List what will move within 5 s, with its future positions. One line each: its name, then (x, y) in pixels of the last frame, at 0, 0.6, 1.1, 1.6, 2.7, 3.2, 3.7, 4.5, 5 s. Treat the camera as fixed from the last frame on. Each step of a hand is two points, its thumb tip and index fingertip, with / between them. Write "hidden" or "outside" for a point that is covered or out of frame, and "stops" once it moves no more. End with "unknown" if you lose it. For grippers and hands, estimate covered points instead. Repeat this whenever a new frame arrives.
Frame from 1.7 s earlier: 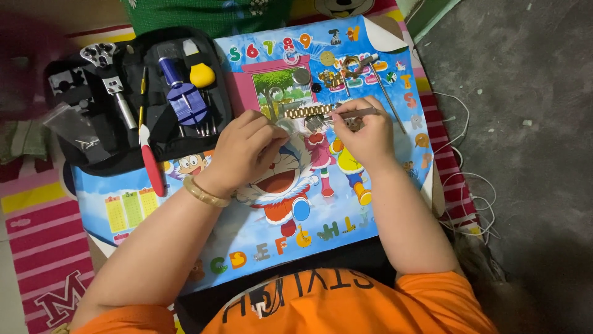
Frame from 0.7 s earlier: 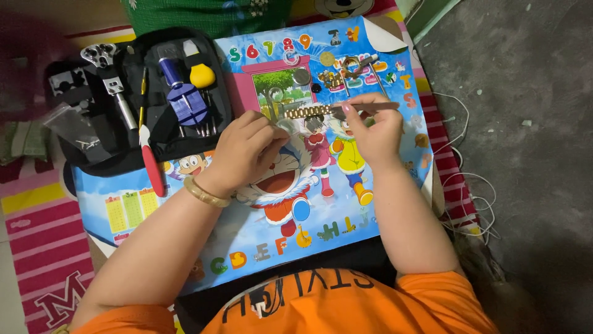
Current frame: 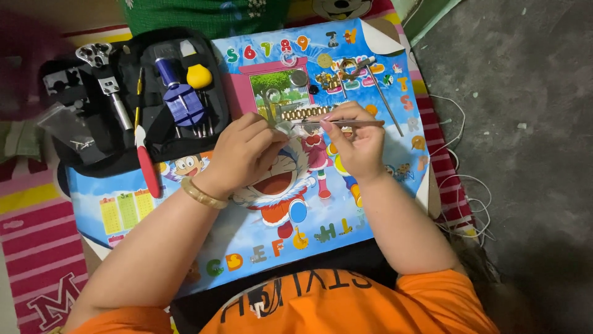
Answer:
metal tweezers: (344, 122) (345, 118) (343, 119) (343, 118) (362, 118) (347, 130) (353, 126) (340, 120) (342, 119)
right hand: (325, 121)/(327, 123) (333, 117)/(333, 116) (332, 118)/(332, 115) (332, 119)/(329, 117) (344, 111)/(342, 117) (328, 127)/(328, 130) (331, 120)/(331, 125) (328, 123)/(327, 121) (329, 118)/(328, 117)

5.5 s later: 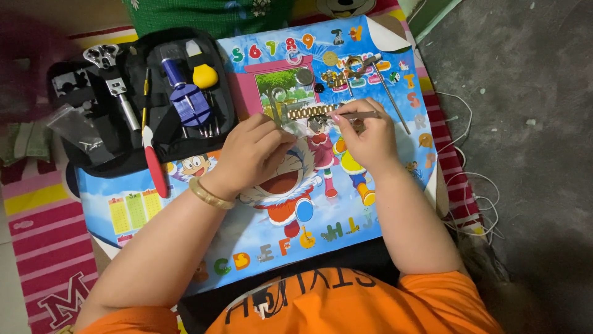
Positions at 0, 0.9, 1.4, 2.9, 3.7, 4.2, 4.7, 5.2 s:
metal tweezers: (351, 116) (353, 115) (348, 121) (351, 116) (351, 130) (341, 131) (355, 120) (346, 122)
right hand: (337, 114)/(337, 115) (335, 114)/(337, 116) (332, 119)/(334, 123) (337, 117)/(336, 118) (333, 125)/(334, 130) (324, 128)/(328, 132) (339, 119)/(339, 120) (333, 125)/(333, 124)

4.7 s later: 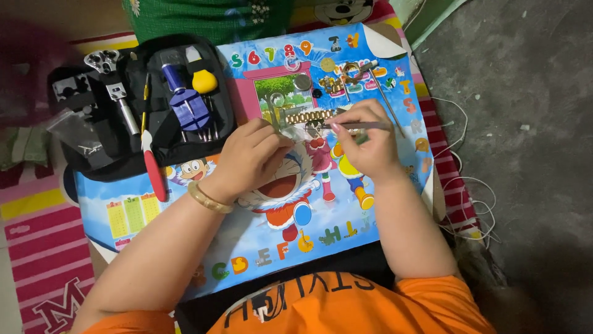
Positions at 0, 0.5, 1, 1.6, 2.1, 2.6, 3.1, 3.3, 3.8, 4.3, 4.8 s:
metal tweezers: (352, 125) (343, 127) (345, 125) (342, 125) (346, 123) (359, 120) (341, 132) (359, 122) (326, 141) (360, 131) (341, 140)
small clear plastic bag: (294, 135) (294, 135) (294, 135) (294, 135) (295, 135) (295, 134) (294, 133) (288, 126) (271, 114) (282, 122) (291, 130)
left hand: (284, 146)/(286, 146) (285, 147)/(286, 147) (284, 147)/(286, 147) (285, 147)/(286, 147) (285, 147)/(286, 147) (285, 147)/(286, 147) (284, 146)/(286, 146) (279, 135)/(285, 136) (262, 120)/(265, 122) (276, 130)/(277, 132) (285, 138)/(287, 138)
right hand: (336, 124)/(336, 124) (330, 130)/(330, 129) (332, 127)/(332, 127) (328, 128)/(327, 125) (329, 124)/(328, 124) (341, 115)/(342, 120) (321, 128)/(323, 131) (336, 119)/(339, 120) (312, 139)/(310, 136) (338, 119)/(332, 124) (319, 133)/(322, 137)

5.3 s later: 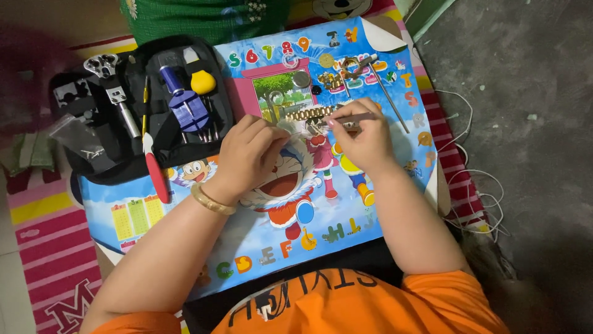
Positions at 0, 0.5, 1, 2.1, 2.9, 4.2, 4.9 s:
metal tweezers: (349, 119) (342, 122) (362, 123) (341, 130) (343, 129) (348, 134) (331, 150)
small clear plastic bag: (289, 127) (289, 128) (290, 129) (290, 128) (290, 129) (288, 127) (249, 106)
left hand: (283, 137)/(284, 137) (284, 138)/(285, 138) (285, 138)/(286, 139) (282, 138)/(285, 138) (282, 138)/(285, 138) (281, 137)/(285, 137) (240, 114)/(245, 118)
right hand: (333, 121)/(334, 119) (329, 125)/(327, 123) (341, 115)/(336, 120) (333, 130)/(333, 130) (333, 132)/(331, 132) (323, 129)/(324, 128) (307, 156)/(305, 154)

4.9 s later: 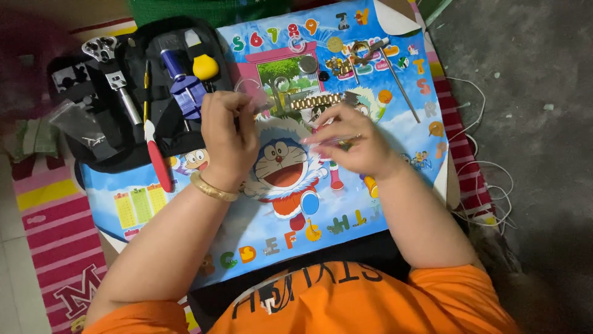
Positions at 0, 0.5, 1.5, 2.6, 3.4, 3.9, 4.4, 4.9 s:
metal tweezers: (337, 140) (315, 155) (328, 142) (354, 119) (342, 118) (344, 121) (345, 118) (343, 130)
small clear plastic bag: (252, 94) (264, 98) (274, 103) (296, 119) stops
left hand: (243, 102)/(248, 106) (255, 104)/(258, 108) (266, 109)/(269, 113) (287, 128)/(291, 129) stops
right hand: (312, 147)/(311, 144) (299, 160)/(298, 162) (312, 141)/(309, 146) (328, 116)/(329, 119) (329, 119)/(324, 117) (330, 122)/(327, 121) (331, 118)/(325, 116) (321, 124)/(321, 123)

